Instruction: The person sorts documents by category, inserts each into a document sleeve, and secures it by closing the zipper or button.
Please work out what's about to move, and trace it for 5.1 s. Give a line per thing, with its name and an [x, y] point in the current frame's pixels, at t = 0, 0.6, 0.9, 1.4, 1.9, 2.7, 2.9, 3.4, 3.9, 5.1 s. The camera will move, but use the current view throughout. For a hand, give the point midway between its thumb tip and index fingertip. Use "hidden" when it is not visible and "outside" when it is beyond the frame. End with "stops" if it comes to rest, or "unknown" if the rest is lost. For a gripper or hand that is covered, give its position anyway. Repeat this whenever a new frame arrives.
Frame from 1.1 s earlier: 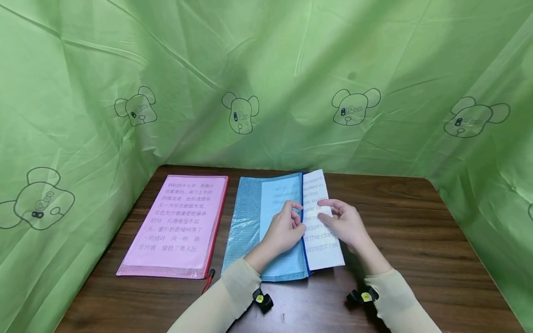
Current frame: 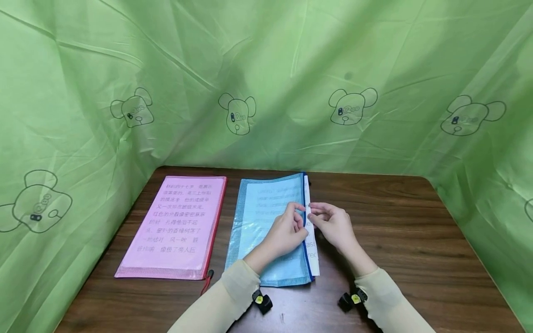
left hand: [304, 221] [306, 221] [305, 220] [306, 223] [299, 216] [300, 179] [302, 184] [304, 188] [301, 183] [294, 169]
right hand: [309, 212] [306, 215] [306, 216] [310, 214] [324, 204] [309, 181] [307, 184] [305, 185] [303, 187] [309, 210]

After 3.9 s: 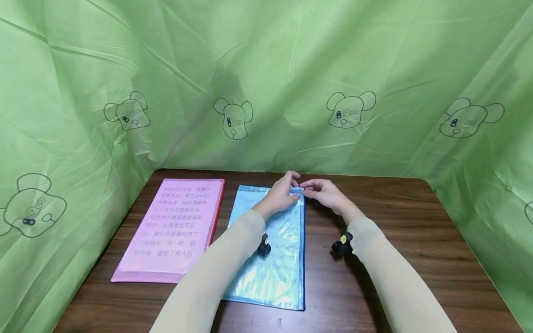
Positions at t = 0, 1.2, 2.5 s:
blue zippered document sleeve: [264, 243] [268, 236] [271, 228]
left hand: [299, 186] [292, 172] [290, 164]
right hand: [301, 190] [306, 213] [335, 267]

